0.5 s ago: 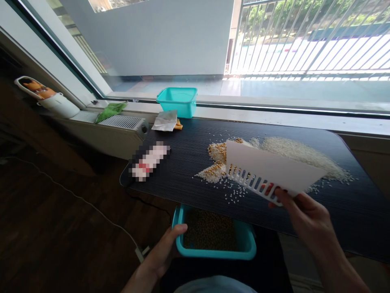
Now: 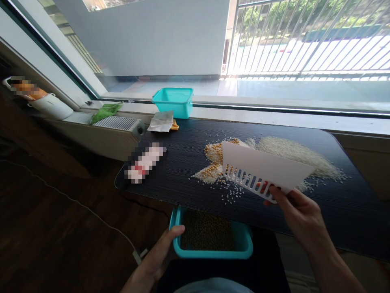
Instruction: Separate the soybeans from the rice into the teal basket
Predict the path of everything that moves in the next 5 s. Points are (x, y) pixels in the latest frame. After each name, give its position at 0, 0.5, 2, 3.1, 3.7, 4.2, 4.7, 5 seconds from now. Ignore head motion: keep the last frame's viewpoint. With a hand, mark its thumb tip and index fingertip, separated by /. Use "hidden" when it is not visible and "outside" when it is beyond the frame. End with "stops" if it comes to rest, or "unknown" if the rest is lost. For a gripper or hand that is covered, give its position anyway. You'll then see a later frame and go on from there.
white slotted plastic scraper: (262, 171) (257, 171) (223, 179) (269, 200) (278, 193) (285, 187) (256, 177) (253, 172)
teal basket with soybeans: (211, 234) (212, 234) (204, 230) (211, 235) (223, 240) (223, 240) stops
left hand: (183, 224)/(187, 222) (183, 225)/(188, 223) (176, 222)/(183, 221) (180, 228)/(187, 221) (191, 230)/(198, 224) (191, 230)/(197, 222) (189, 228)/(193, 220) (189, 228)/(193, 222)
right hand: (270, 185)/(266, 182) (265, 185)/(262, 183) (237, 194)/(231, 190) (276, 218)/(270, 207) unknown

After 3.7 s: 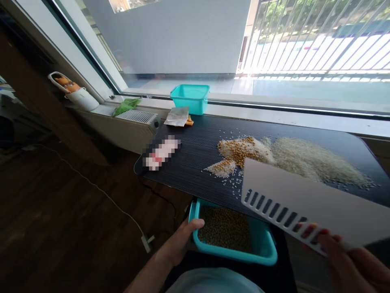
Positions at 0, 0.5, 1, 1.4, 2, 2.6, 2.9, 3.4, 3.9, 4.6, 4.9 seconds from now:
white slotted plastic scraper: (293, 192) (301, 187) (270, 175) (267, 170) (271, 178) (268, 178) (268, 185) (273, 187) (259, 195) (254, 172) (252, 167)
teal basket with soybeans: (232, 233) (231, 233) (229, 232) (228, 232) (226, 231) (226, 230) (225, 229) stops
left hand: (201, 219)/(207, 216) (201, 219)/(206, 214) (199, 218)/(202, 212) (199, 218)/(202, 214) (198, 217)/(201, 213) (198, 217)/(201, 213) (198, 216)/(202, 213) (198, 217)/(203, 216) (197, 217)/(202, 215) stops

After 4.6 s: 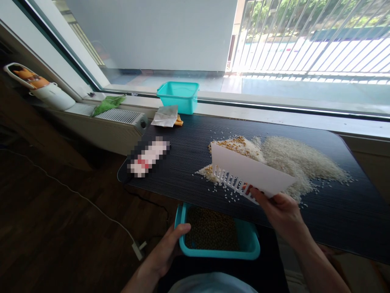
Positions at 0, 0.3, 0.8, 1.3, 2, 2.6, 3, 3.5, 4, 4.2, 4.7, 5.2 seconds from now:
white slotted plastic scraper: (246, 173) (244, 169) (249, 178) (238, 170) (229, 175) (221, 192) (246, 179) (240, 186) (258, 174) (257, 169) (246, 168) (238, 172)
teal basket with soybeans: (216, 232) (217, 231) (215, 230) (213, 229) (204, 224) (201, 222) (202, 222) (204, 224) stops
left hand: (187, 222)/(192, 218) (187, 223)/(192, 220) (187, 222)/(192, 218) (185, 222)/(189, 217) (177, 218)/(182, 216) (175, 218)/(181, 215) (176, 218)/(182, 216) (177, 218)/(183, 216) stops
right hand: (251, 190)/(247, 186) (247, 185)/(242, 182) (252, 197)/(248, 192) (242, 187)/(237, 185) (236, 191)/(231, 191) (230, 207)/(224, 203) (252, 199)/(246, 193) (245, 204)/(238, 198) (255, 196)/(251, 195) (257, 187)/(254, 188) (247, 187)/(244, 186) (242, 190)/(238, 189)

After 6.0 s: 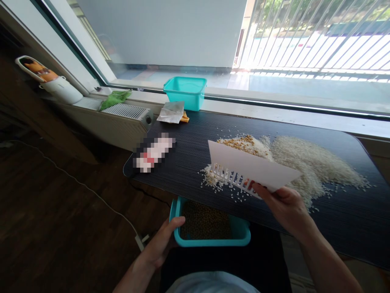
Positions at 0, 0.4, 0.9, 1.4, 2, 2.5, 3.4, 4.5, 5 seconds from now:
white slotted plastic scraper: (249, 168) (242, 167) (250, 172) (237, 167) (248, 181) (244, 183) (243, 190) (237, 185) (234, 189)
right hand: (251, 185)/(246, 183) (246, 182)/(241, 180) (255, 190)/(250, 188) (244, 184)/(238, 184) (255, 197)/(249, 195) (253, 201)/(246, 198) (251, 208)/(245, 203) (243, 203)/(237, 199) (244, 204)/(238, 200)

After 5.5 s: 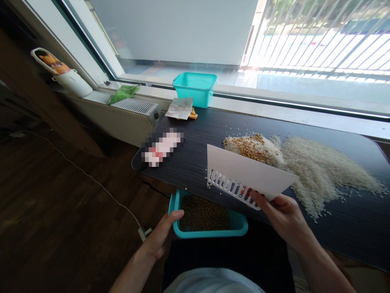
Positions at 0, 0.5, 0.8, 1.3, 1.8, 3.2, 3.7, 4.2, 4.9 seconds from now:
white slotted plastic scraper: (246, 175) (242, 172) (197, 175) (203, 175) (201, 174) (244, 191) (204, 195) (238, 199) (309, 197)
teal basket with soybeans: (208, 215) (203, 211) (194, 208) (187, 206) (188, 209) (231, 238) hidden hidden (251, 249)
left hand: (182, 210)/(187, 208) (178, 208)/(184, 206) (171, 206)/(177, 205) (165, 206)/(170, 206) (165, 208)/(171, 210) (203, 223)/(206, 215) unknown
right hand: (250, 193)/(244, 189) (245, 190)/(239, 189) (207, 183)/(200, 183) (212, 186)/(206, 185) (205, 185)/(198, 183) (256, 210)/(247, 196) (217, 206)/(210, 193) (255, 217)/(248, 200) (327, 217)/(311, 200)

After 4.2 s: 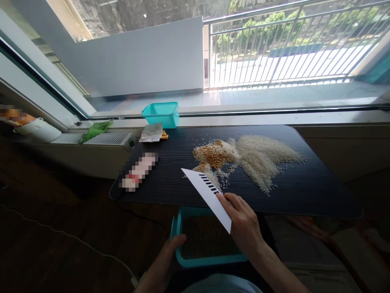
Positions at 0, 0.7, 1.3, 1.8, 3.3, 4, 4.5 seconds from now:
white slotted plastic scraper: (208, 195) (258, 178) (263, 156) (261, 159) (237, 161) (228, 158) (229, 163)
teal basket with soybeans: hidden (235, 239) (238, 239) (235, 239) (227, 234) (217, 229) (214, 228)
right hand: (224, 206)/(216, 193) (271, 188)/(261, 179) (264, 171)/(261, 171) (261, 172)/(259, 175) (241, 174)/(240, 177) (234, 168)/(235, 174) (235, 173)/(236, 178)

